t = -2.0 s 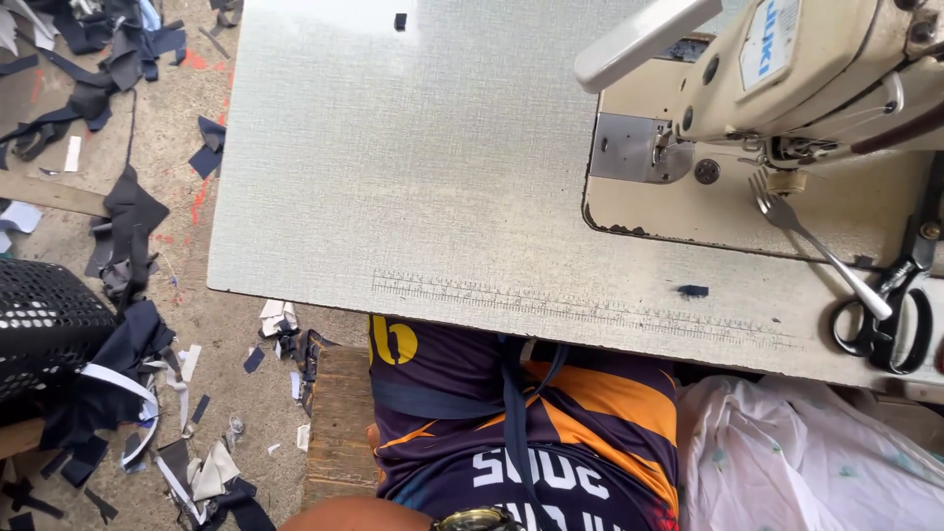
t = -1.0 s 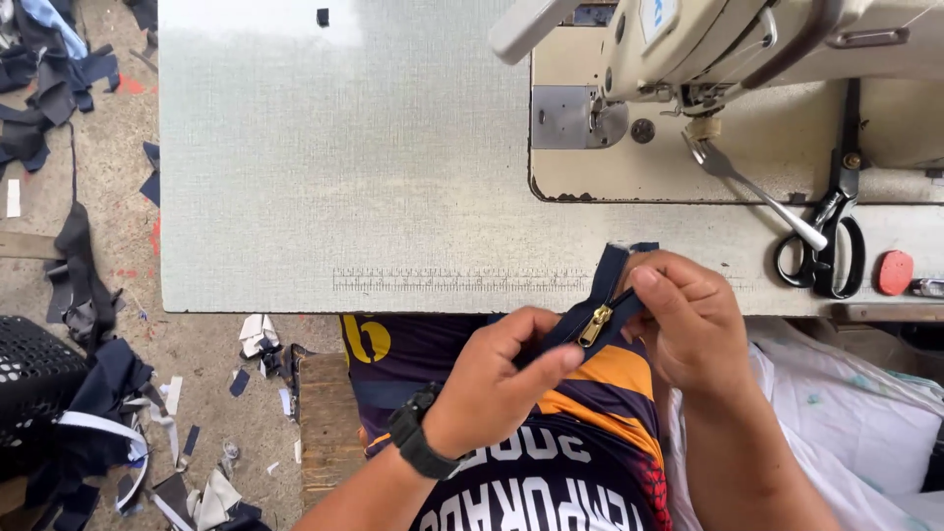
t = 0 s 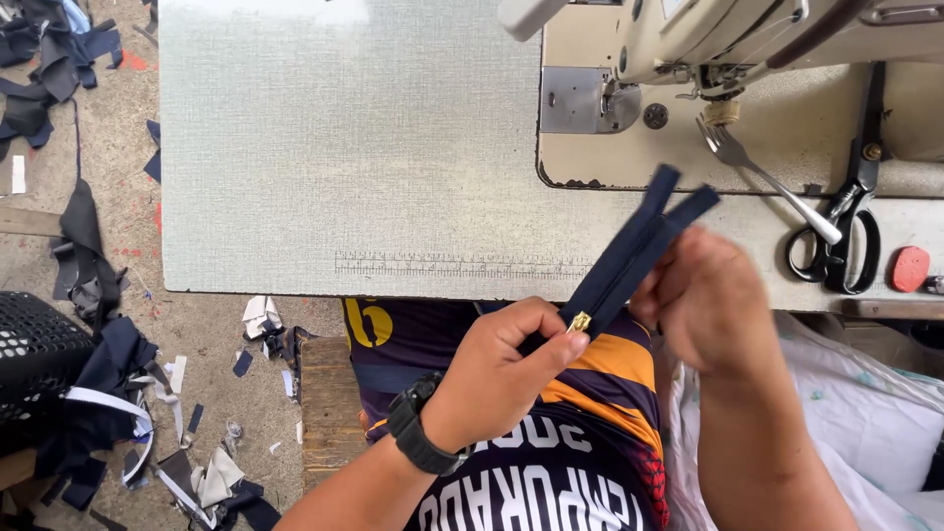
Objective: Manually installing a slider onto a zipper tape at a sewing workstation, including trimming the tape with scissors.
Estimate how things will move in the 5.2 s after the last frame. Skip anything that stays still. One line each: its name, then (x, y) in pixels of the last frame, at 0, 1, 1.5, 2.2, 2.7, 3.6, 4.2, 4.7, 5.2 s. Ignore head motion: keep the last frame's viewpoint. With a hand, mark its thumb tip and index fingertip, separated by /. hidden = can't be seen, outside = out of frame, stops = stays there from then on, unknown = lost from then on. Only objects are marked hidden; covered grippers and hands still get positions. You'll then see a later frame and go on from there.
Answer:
navy zipper with gold slider: (608, 280) (617, 269) (634, 268) (649, 273) (648, 276) (590, 284) (591, 290) (593, 277) (624, 311)
left hand: (577, 338)/(554, 361) (590, 326)/(585, 333) (579, 305)/(584, 329) (597, 313)/(571, 312) (588, 325)/(563, 354) (552, 354)/(533, 373) (523, 364)/(492, 389) (523, 337)/(527, 338) (469, 383)/(466, 390)
right hand: (667, 242)/(660, 272) (623, 286)/(618, 316) (636, 289)/(621, 322) (629, 288)/(629, 290) (641, 281)/(640, 279) (574, 318)/(582, 347) (656, 250)/(641, 283) (541, 351)/(538, 341) (841, 228)/(858, 242)

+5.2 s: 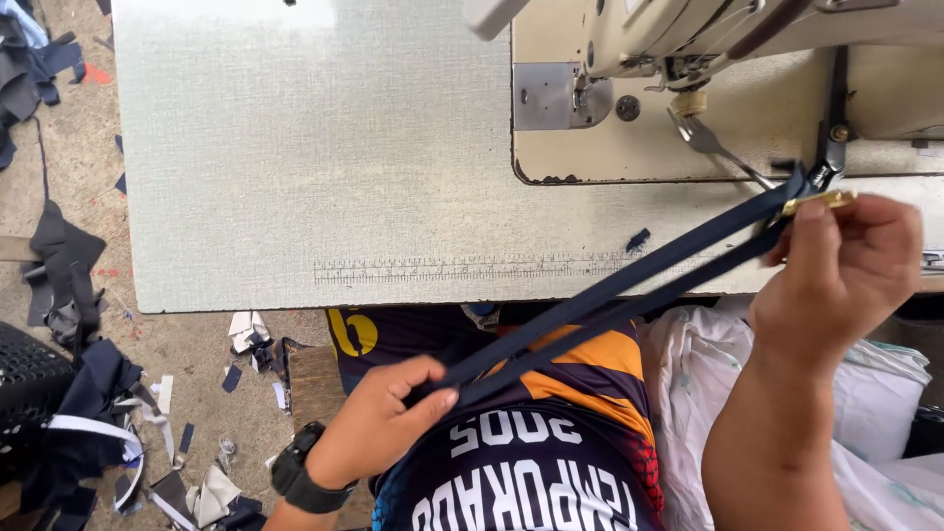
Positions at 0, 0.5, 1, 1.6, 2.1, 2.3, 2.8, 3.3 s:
navy zipper with gold slider: (605, 302) (609, 290) (592, 315) (557, 307) (569, 311) (565, 308) (560, 316) (552, 311)
left hand: (455, 385)/(453, 392) (595, 351)/(589, 308) (575, 354)/(554, 375) (566, 320)/(538, 364) (586, 346)/(587, 348) (584, 338)/(566, 365) (540, 308)/(546, 354) (545, 287)/(530, 334)
right hand: (809, 206)/(826, 219) (614, 330)/(623, 327) (643, 278)/(647, 286) (583, 344)/(582, 335) (589, 332)/(591, 327) (588, 324)/(590, 321) (584, 334)/(585, 324) (561, 356)/(551, 352)

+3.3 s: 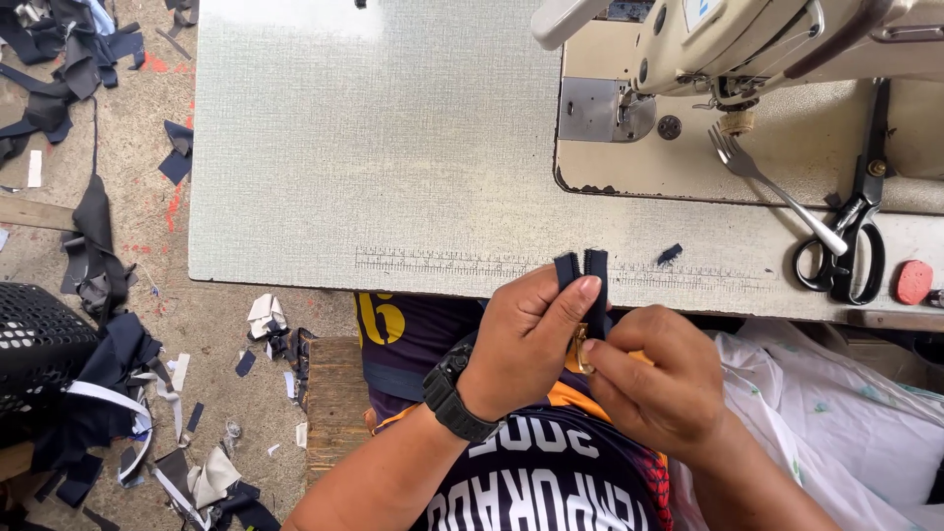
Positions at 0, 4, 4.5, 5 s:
navy zipper with gold slider: (593, 307) hidden hidden (607, 406)

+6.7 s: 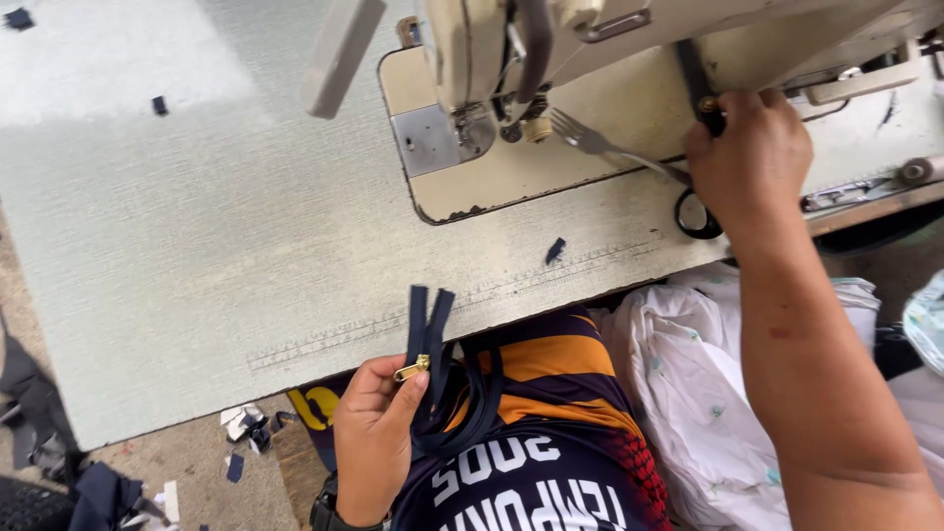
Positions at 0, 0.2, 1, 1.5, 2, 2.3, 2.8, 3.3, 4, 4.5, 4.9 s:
navy zipper with gold slider: (428, 361) (432, 362) (434, 341) (422, 332) (419, 331) (419, 332) (413, 334) (413, 366) (430, 371) (445, 411) (405, 388)
black tailor scissors: (711, 125) (729, 123) (656, 338) (449, 338) (438, 333) (445, 337) (460, 341) (650, 281) (686, 163) stops
left hand: (422, 375)/(418, 359) (420, 374)/(415, 355) (428, 359)/(429, 348) (421, 354)/(421, 356) (416, 353)/(420, 343) (415, 354)/(419, 344) (412, 354)/(415, 344) (401, 366)/(403, 351) (424, 403)/(413, 372) (453, 422)/(417, 373) (378, 314)/(423, 340)
right hand: (700, 127)/(724, 108) (719, 118)/(744, 94) (653, 309)/(636, 304) (427, 317)/(445, 321) (405, 319)/(436, 311) (415, 328)/(439, 323) (426, 324)/(445, 323) (602, 278)/(625, 261) (580, 244)/(581, 235) (464, 404)/(463, 394) (441, 462)/(434, 460)

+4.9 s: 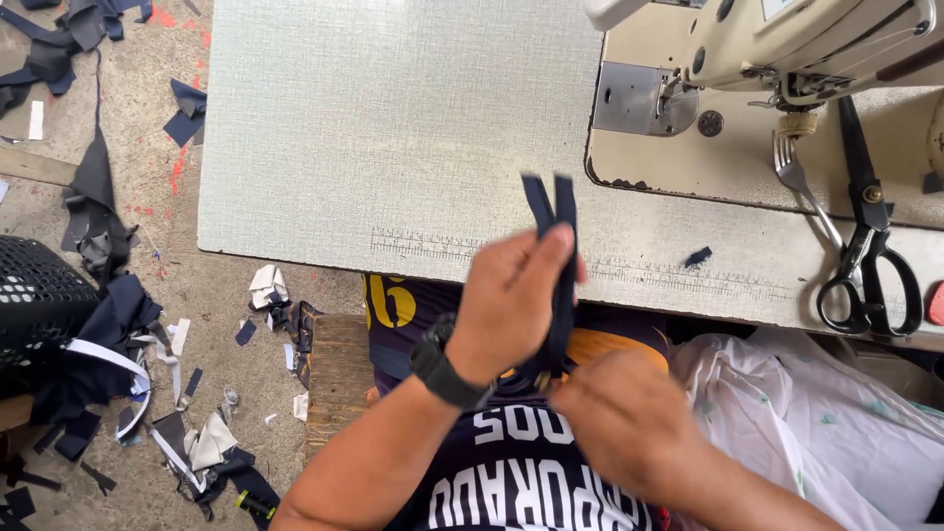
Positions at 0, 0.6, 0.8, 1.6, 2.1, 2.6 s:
navy zipper with gold slider: (561, 317) (591, 292) (611, 324) (546, 304) (563, 309) (544, 384)
left hand: (571, 238)/(592, 281) (598, 369)/(589, 380) (584, 395)/(546, 419) (577, 168)/(587, 211) (577, 404)/(580, 430) (474, 497)/(464, 514)
right hand: (572, 397)/(558, 393) (618, 340)/(624, 342) (653, 283)/(668, 298) (559, 443)/(561, 447) (593, 360)/(599, 365) (649, 259)/(655, 273)

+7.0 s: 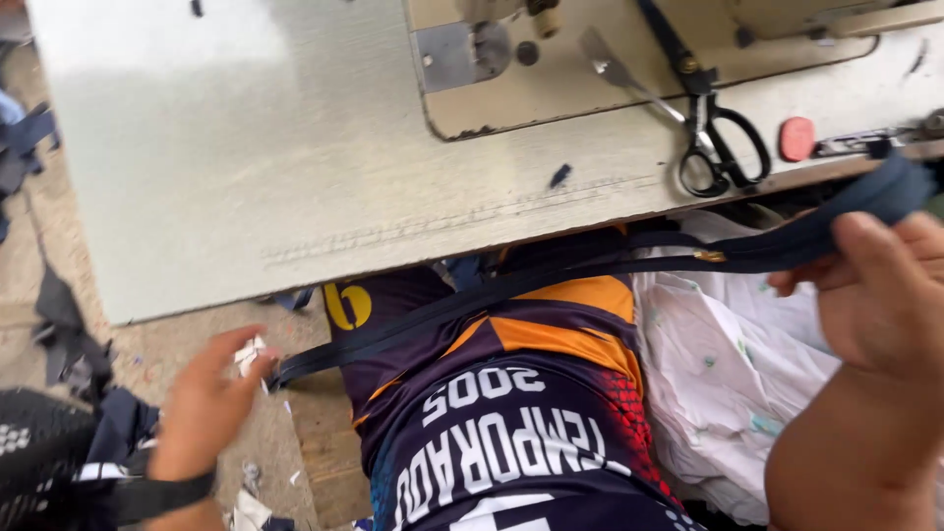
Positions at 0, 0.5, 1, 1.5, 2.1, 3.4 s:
navy zipper with gold slider: (590, 265) (607, 287) (469, 302) (421, 294) (422, 286) (396, 296)
left hand: (282, 353)/(271, 331) (538, 316)/(532, 322) (368, 346)/(352, 361) (257, 361)/(257, 353) (376, 330)/(356, 296) (243, 357)/(256, 352)
right hand: (796, 246)/(779, 229) (696, 267)/(688, 259) (569, 264)/(576, 275) (551, 256)/(562, 263) (547, 246)/(555, 263) (623, 211)/(615, 211)

